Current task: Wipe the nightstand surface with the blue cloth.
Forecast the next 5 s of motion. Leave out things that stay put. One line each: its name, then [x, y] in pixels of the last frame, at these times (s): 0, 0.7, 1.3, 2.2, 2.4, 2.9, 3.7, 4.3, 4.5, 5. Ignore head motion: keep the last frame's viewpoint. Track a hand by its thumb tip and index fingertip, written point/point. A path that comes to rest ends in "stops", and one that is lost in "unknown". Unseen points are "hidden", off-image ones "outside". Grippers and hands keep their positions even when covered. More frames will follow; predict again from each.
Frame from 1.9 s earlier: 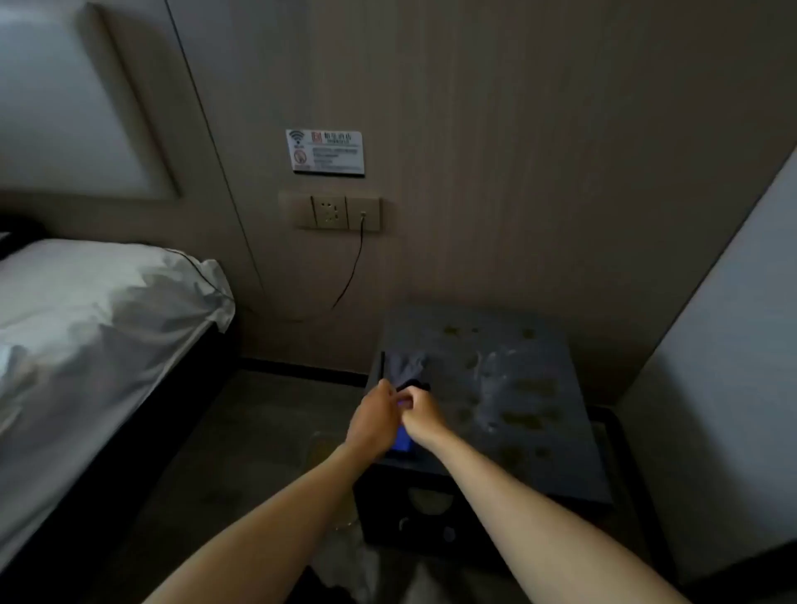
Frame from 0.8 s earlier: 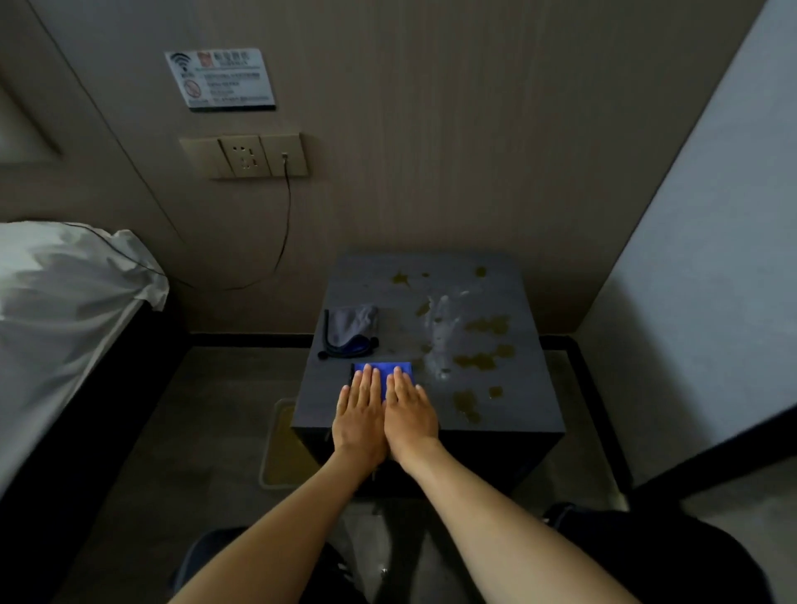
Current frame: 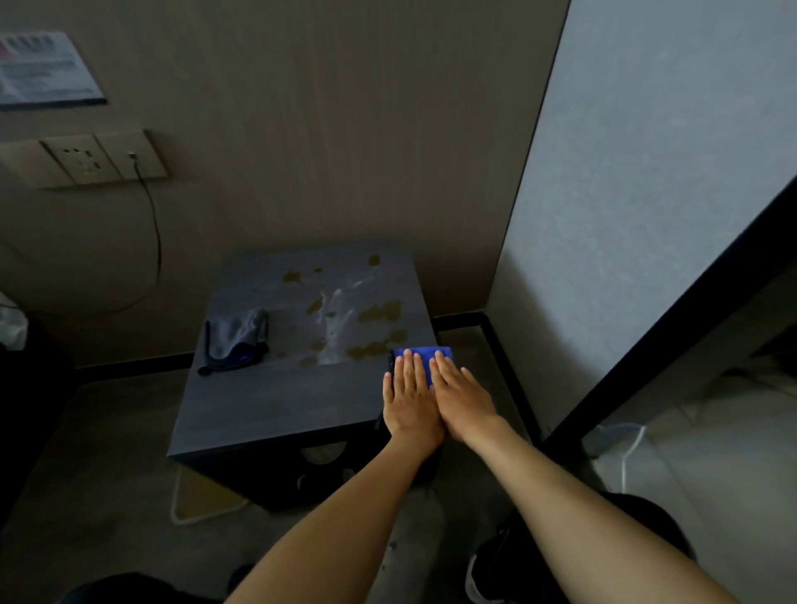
blue cloth with gray reverse and black trim: [422, 364] [340, 357] [272, 361] [374, 317] [403, 311] [398, 313] [266, 329] [216, 322] [240, 316] [349, 286]
gray cloth with black trim: [237, 340] [237, 340] [237, 340] [237, 340] [237, 340] [237, 340] [195, 294] [158, 297] [187, 295] [229, 324]
left hand: [438, 403]/[416, 356] [353, 392]/[330, 349] [285, 401]/[258, 358] [381, 336]/[365, 308] [410, 327]/[393, 303] [306, 306]/[293, 295] [188, 305]/[190, 306] [160, 311]/[159, 302] [182, 311]/[184, 303] [261, 338]/[238, 322]
right hand: [435, 396]/[434, 352] [351, 385]/[348, 345] [282, 395]/[275, 350] [386, 336]/[381, 308] [414, 324]/[409, 302] [396, 318]/[407, 297] [261, 335]/[270, 309] [188, 356]/[199, 318] [242, 321]/[251, 296] [350, 289]/[361, 269]

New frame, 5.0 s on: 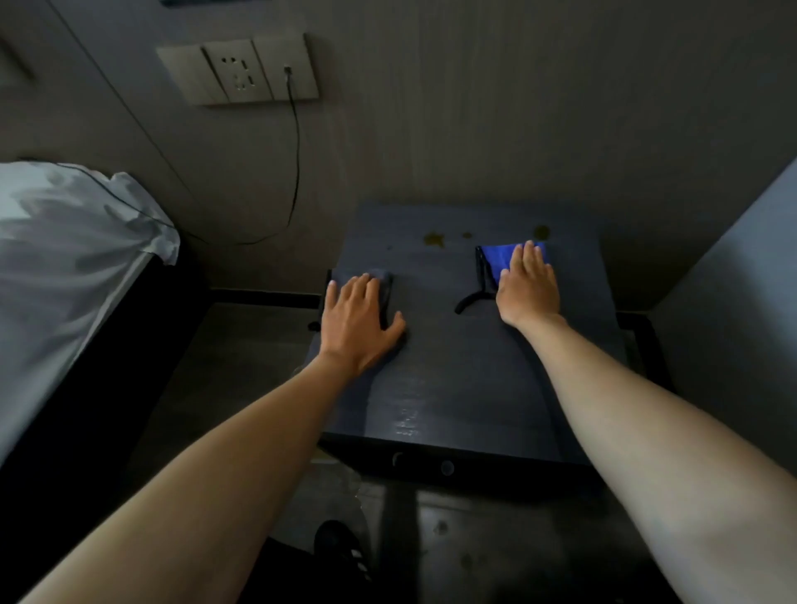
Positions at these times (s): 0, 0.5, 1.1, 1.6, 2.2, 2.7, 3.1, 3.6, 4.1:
blue cloth with gray reverse and black trim: [507, 264] [569, 266] [562, 251] [554, 209] [499, 218] [407, 224] [360, 228] [384, 209] [490, 209]
left hand: [397, 313]/[372, 287] [556, 284]/[557, 259] [556, 266]/[546, 240] [545, 218]/[537, 198] [487, 232]/[482, 211] [397, 236]/[391, 217] [351, 242]/[345, 223] [377, 224]/[371, 203] [478, 224]/[473, 196]
right hand: [508, 270]/[526, 245] [561, 277]/[585, 254] [562, 264]/[578, 237] [556, 216]/[571, 195] [497, 230]/[514, 207] [405, 236]/[423, 211] [358, 239]/[374, 214] [383, 219]/[400, 197] [484, 217]/[504, 194]

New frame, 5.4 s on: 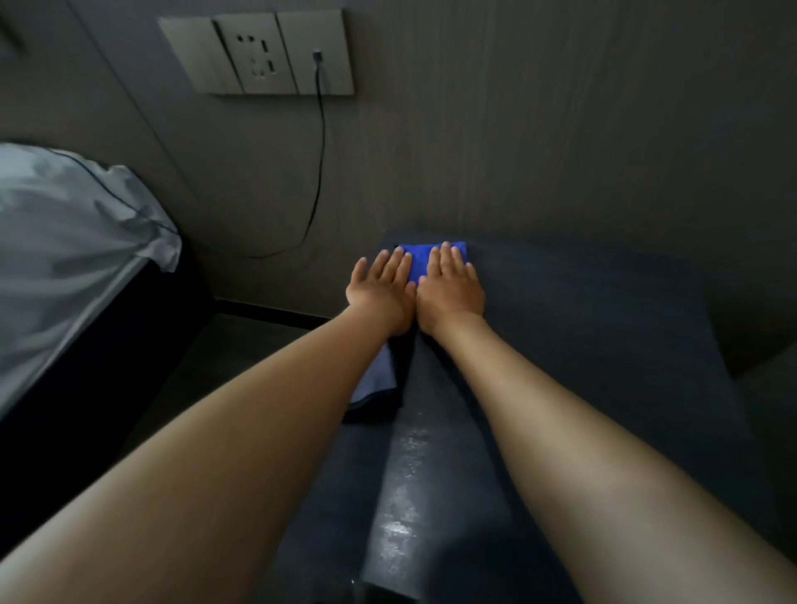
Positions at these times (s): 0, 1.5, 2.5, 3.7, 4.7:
blue cloth with gray reverse and black trim: [422, 262] [697, 354] outside [311, 482] [628, 592]
left hand: [411, 283]/[403, 251] [690, 381]/[669, 329] outside/[673, 564] [293, 528]/[280, 461] outside/[584, 548]
right hand: [421, 278]/[443, 245] [697, 380]/[727, 344] outside/[769, 585] [307, 511]/[339, 443] outside/[662, 555]

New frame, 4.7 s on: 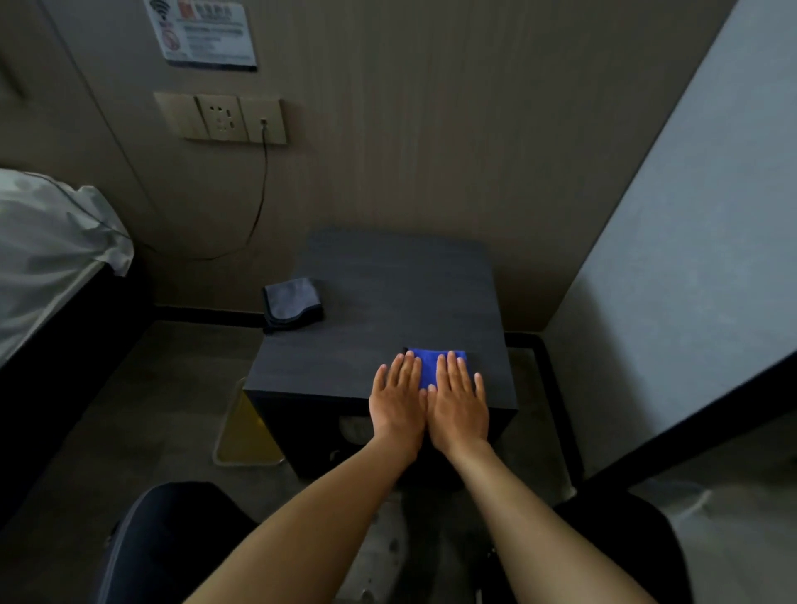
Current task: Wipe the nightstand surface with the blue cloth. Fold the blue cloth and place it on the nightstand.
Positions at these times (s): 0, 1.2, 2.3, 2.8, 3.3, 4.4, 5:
blue cloth with gray reverse and black trim: [431, 367] [470, 395] [439, 366] [441, 357] [453, 355] [416, 325] [405, 356]
left hand: [424, 388]/[412, 353] [451, 369]/[446, 377] [402, 351]/[407, 353] [389, 360]/[410, 352] [425, 375]/[431, 356] [369, 299]/[368, 307] [362, 358]/[365, 337]
right hand: [432, 382]/[447, 354] [481, 414]/[481, 387] [470, 333]/[467, 335] [467, 312]/[464, 302] [458, 293]/[455, 281] [480, 300]/[483, 291] [466, 316]/[470, 288]

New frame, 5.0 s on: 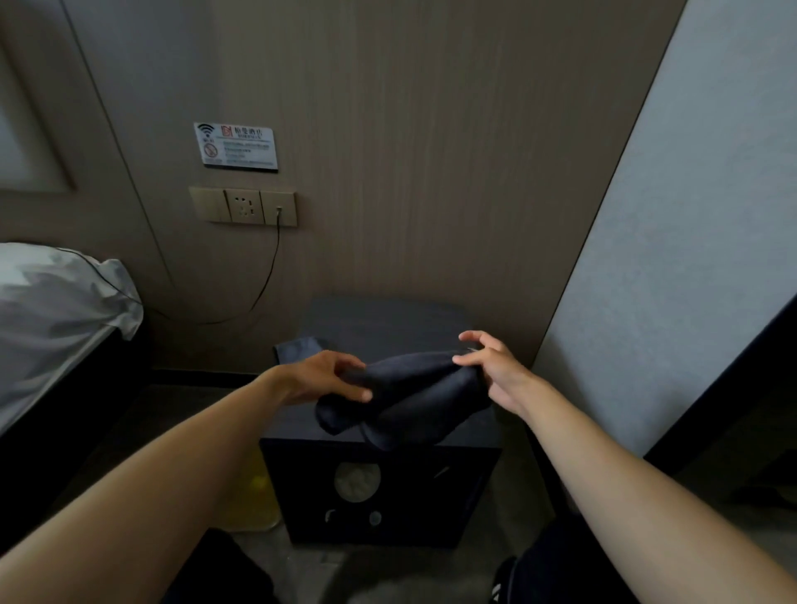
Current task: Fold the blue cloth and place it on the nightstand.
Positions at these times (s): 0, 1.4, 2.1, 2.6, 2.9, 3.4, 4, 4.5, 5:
blue cloth with gray reverse and black trim: [405, 397] [405, 383] [387, 385] [407, 406] [404, 381] [402, 385] [414, 380] [422, 345] [444, 327]
left hand: [370, 399]/[371, 383] [349, 374]/[343, 375] [414, 362]/[423, 346] [373, 350]/[362, 372] [369, 332]/[397, 356] [389, 380]/[386, 365] [392, 365]/[384, 361] [401, 329]/[394, 321] [427, 330]/[427, 309]
right hand: [453, 362]/[455, 340] [470, 362]/[467, 361] [409, 397]/[402, 378] [409, 365]/[406, 364] [415, 346]/[406, 347] [425, 374]/[431, 349] [438, 343]/[441, 356] [437, 343]/[443, 325] [463, 323]/[464, 308]

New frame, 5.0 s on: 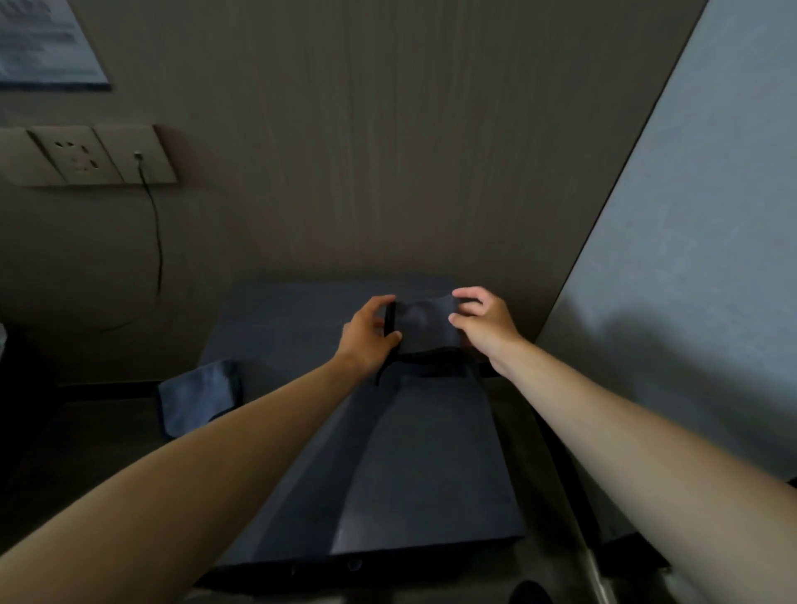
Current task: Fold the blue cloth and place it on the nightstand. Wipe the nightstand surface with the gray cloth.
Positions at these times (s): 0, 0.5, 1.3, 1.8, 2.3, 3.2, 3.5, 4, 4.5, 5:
blue cloth with gray reverse and black trim: [423, 329] [427, 296] stops
gray cloth with black trim: [199, 399] [199, 399] [199, 399] [199, 399] [225, 404] [411, 420] [463, 464] [471, 472] [455, 418] [436, 339]
left hand: [397, 335]/[395, 301] [406, 300]/[405, 276] [364, 300]/[354, 273] [242, 396]/[215, 359] [204, 402]/[221, 391] [384, 423]/[368, 414] [440, 450]/[420, 452] [484, 518]/[474, 453] [458, 441]/[445, 395] [436, 356]/[427, 324]
right hand: [451, 318]/[452, 294] [450, 293]/[447, 272] [370, 291]/[372, 271] [248, 365]/[254, 341] [255, 385]/[261, 381] [443, 429]/[435, 416] [494, 460]/[495, 459] [485, 492]/[494, 442] [461, 437]/[474, 392] [441, 352]/[453, 322]

